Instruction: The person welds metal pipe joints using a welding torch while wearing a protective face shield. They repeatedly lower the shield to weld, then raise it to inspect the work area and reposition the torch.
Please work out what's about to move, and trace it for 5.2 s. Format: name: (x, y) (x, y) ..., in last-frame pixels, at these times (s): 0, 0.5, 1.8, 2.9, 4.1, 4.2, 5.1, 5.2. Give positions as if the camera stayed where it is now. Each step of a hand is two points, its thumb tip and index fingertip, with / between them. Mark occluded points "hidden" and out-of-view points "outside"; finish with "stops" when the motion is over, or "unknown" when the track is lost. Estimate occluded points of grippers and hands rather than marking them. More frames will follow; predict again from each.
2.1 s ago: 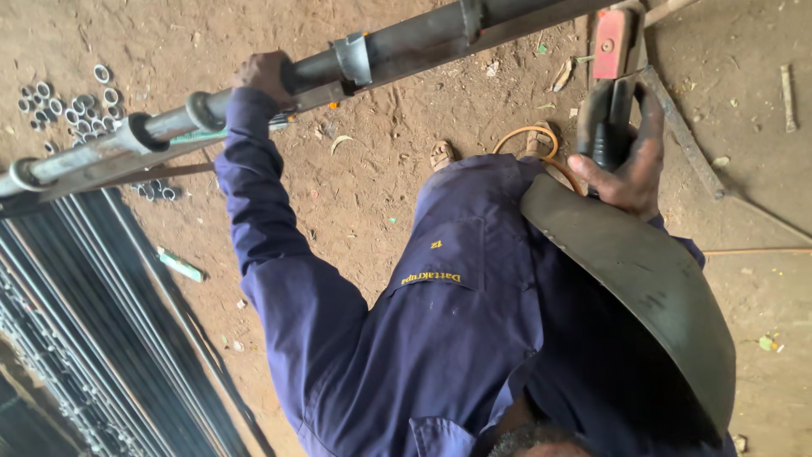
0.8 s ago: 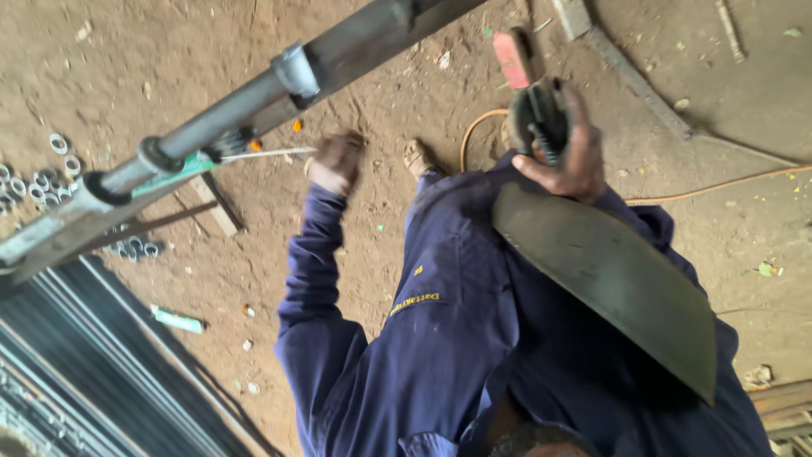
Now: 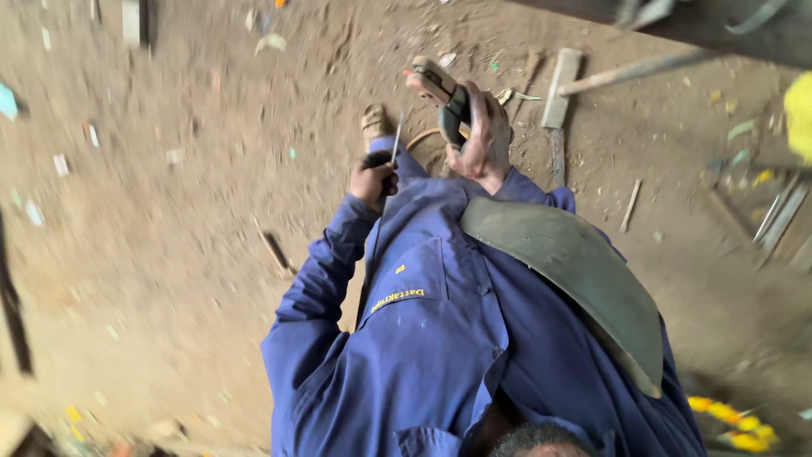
electrode holder with red jaws and black handle: (445, 102) (380, 112) (361, 100) (492, 108) (474, 155) (471, 158) hidden hidden
dark welding face shield: (574, 282) (574, 208) (481, 267) (522, 290) outside (168, 9) (360, 82) (367, 83)
thin grey welding rod: (384, 197) (371, 231) (177, 99) (473, 4) (447, 31) (446, 39) hidden hidden
left hand: (392, 162)/(397, 154) (360, 147)/(364, 150) (244, 102)/(247, 69) (414, 240)/(448, 182) (125, 121)/(159, 100) (150, 129)/(179, 103) (264, 174)/(255, 121) (266, 180)/(266, 127)
right hand: (453, 128)/(472, 81) (405, 131)/(383, 85) (371, 147)/(363, 97) (458, 161)/(494, 94) (431, 197)/(496, 143) (429, 195)/(493, 140) (446, 181)/(486, 144) (447, 182)/(476, 152)

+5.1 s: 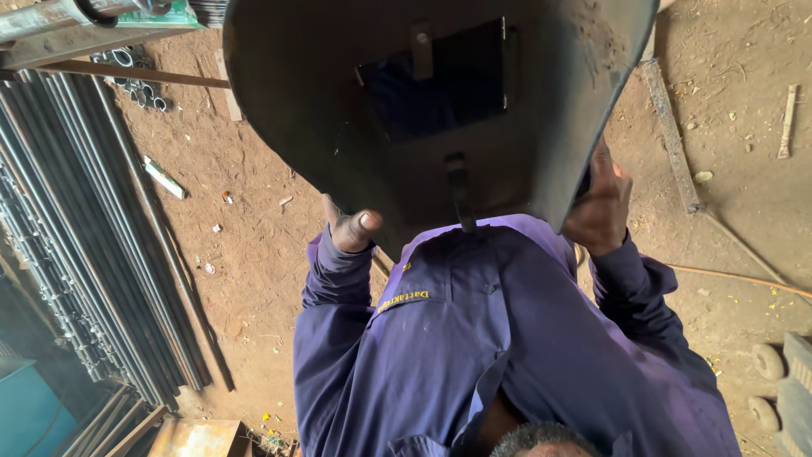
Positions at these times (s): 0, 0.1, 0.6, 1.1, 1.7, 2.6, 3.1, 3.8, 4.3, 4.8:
electrode holder with red jaws and black handle: hidden hidden hidden hidden hidden hidden hidden hidden (712, 40) (616, 14)
dark welding face shield: (438, 108) (444, 106) (456, 101) (460, 102) (461, 102) (464, 102) (467, 102) (527, 83) (717, 255) (612, 229)
left hand: (375, 214)/(358, 171) (378, 219)/(368, 173) (384, 216)/(378, 168) (387, 221)/(386, 174) (390, 215)/(377, 159) (392, 216)/(394, 163) (394, 211)/(384, 152) (425, 190)/(423, 125) (574, 234)/(646, 157) (375, 48)/outside
right hand: (546, 176)/(582, 126) (547, 177)/(572, 138) (549, 178)/(564, 154) (543, 176)/(552, 148) (539, 180)/(551, 148) (545, 173)/(559, 150) (543, 176)/(558, 149) (582, 159)/(622, 110) (652, 119)/(707, 46) (565, 66)/outside

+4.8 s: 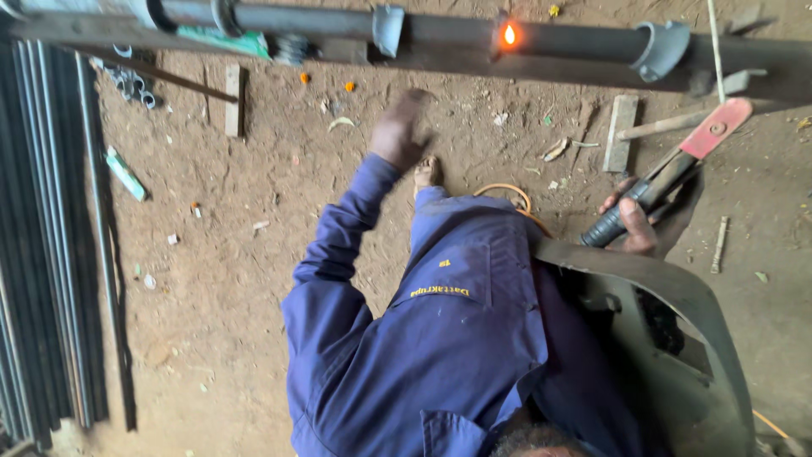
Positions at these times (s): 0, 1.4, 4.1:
electrode holder with red jaws and black handle: (672, 171) (582, 191) (534, 173)
dark welding face shield: (653, 349) (512, 355) (545, 324)
thin grey welding rod: (716, 48) (635, 111) (522, 34)
left hand: (435, 133)/(428, 89) (330, 21)/outside unknown
right hand: (627, 202)/(694, 162) (532, 207)/(612, 196) (501, 200)/(566, 161)

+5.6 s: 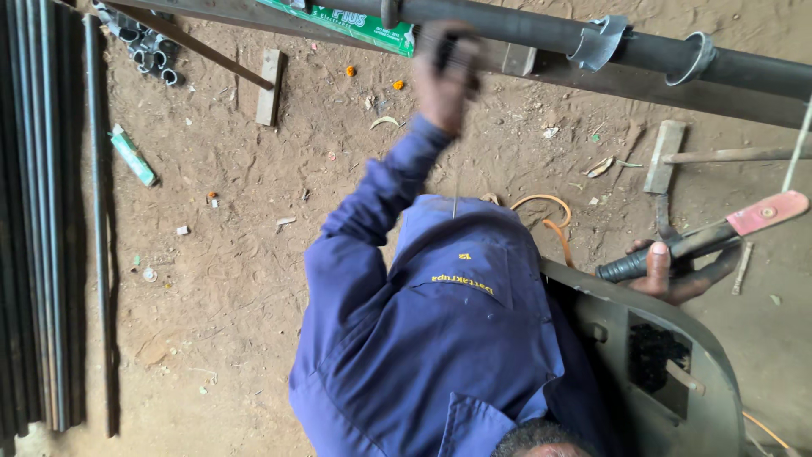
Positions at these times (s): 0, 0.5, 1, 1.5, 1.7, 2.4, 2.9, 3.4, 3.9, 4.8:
electrode holder with red jaws and black handle: (708, 237) (650, 148) (609, 154) (616, 196) (614, 201) (607, 196) (605, 199) (619, 210) (606, 210) (608, 219)
dark welding face shield: (647, 362) (654, 275) (624, 334) (580, 355) (577, 358) (576, 365) (577, 366) (581, 378) (575, 375) (578, 382)
thin grey welding rod: (799, 142) (680, 36) (610, 28) (656, 77) (654, 79) (642, 91) (632, 88) (659, 107) (633, 103) (643, 108)
thin grey welding rod: (457, 159) (388, 200) (255, 104) (201, 10) outside (209, 6) (333, 32) (260, 105) (359, 28) (414, 94)
left hand: (470, 50)/(474, 47) (369, 180)/(369, 174) (314, 68)/(324, 56) outside outside outside outside (345, 11)/(349, 10) (361, 12)/(362, 12) (459, 113)/(464, 129)
right hand: (664, 244)/(737, 256) (605, 174)/(683, 128) (572, 193)/(643, 144) (571, 218)/(648, 192) (566, 225)/(644, 197) (560, 226)/(640, 194) (558, 233)/(637, 198) (569, 241)/(652, 217) (562, 238)/(642, 206) (563, 244)/(641, 222)

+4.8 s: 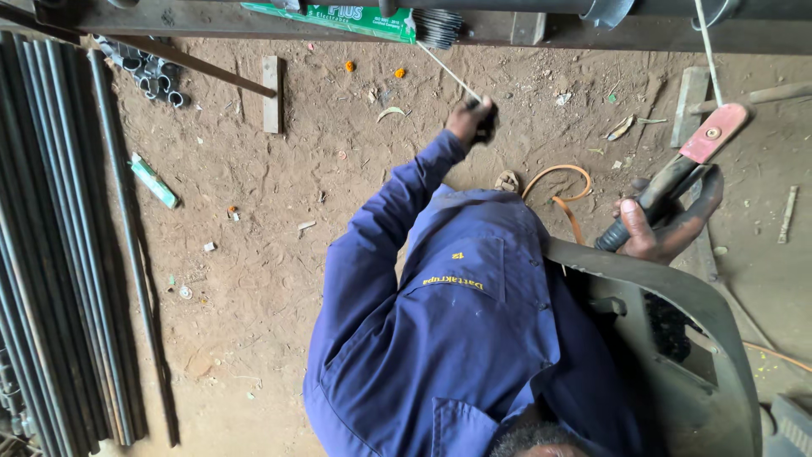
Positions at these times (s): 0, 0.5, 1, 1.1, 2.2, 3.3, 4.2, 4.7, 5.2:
electrode holder with red jaws and black handle: (675, 175) (675, 178) (641, 166) (635, 148) (618, 121) (607, 133) (595, 121) (586, 121) hidden
dark welding face shield: (662, 345) (654, 351) (606, 361) (615, 345) (349, 140) (460, 119) (250, 164) (389, 145) (498, 146)
thin grey welding rod: (708, 51) (716, 52) (675, 62) (646, 45) (564, 51) hidden (526, 44) (543, 63) hidden
thin grey welding rod: (450, 74) (464, 47) (473, 46) (473, 46) (473, 46) (473, 46) (473, 46) hidden hidden
left hand: (493, 89)/(498, 104) (443, 36)/(449, 49) (516, 297)/(572, 256) (524, 277)/(573, 240) (348, 241)/(322, 198) (413, 234)/(357, 161) (294, 261)/(260, 226) (373, 253)/(338, 204) (433, 264)/(402, 192)
right hand: (629, 207)/(712, 174) (627, 212)/(713, 182) (591, 203)/(676, 162) (586, 197)/(664, 147) (583, 184)/(644, 105) (570, 183)/(612, 113) (561, 182)/(619, 108) (555, 183)/(612, 107) (561, 174)/(592, 138)

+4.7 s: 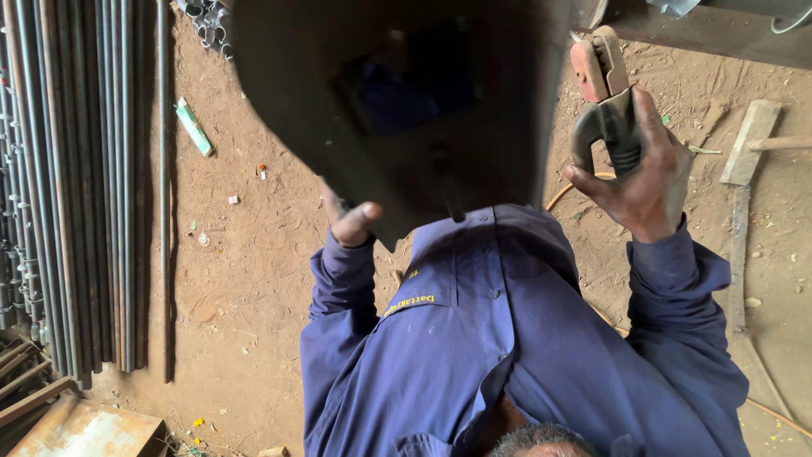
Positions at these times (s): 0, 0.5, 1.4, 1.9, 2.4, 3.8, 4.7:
dark welding face shield: (406, 102) (509, 109) stops
left hand: (370, 207)/(346, 153) (422, 219)/(406, 145) (422, 220)/(404, 145) (424, 220)/(406, 148) (422, 221)/(402, 145) (421, 223)/(398, 139) (421, 225)/(404, 149)
right hand: (566, 167)/(639, 93) (573, 155)/(612, 123) (566, 159)/(614, 121) (564, 158)/(610, 120) (567, 156)/(612, 122) (566, 155)/(610, 129) (568, 154)/(604, 131)

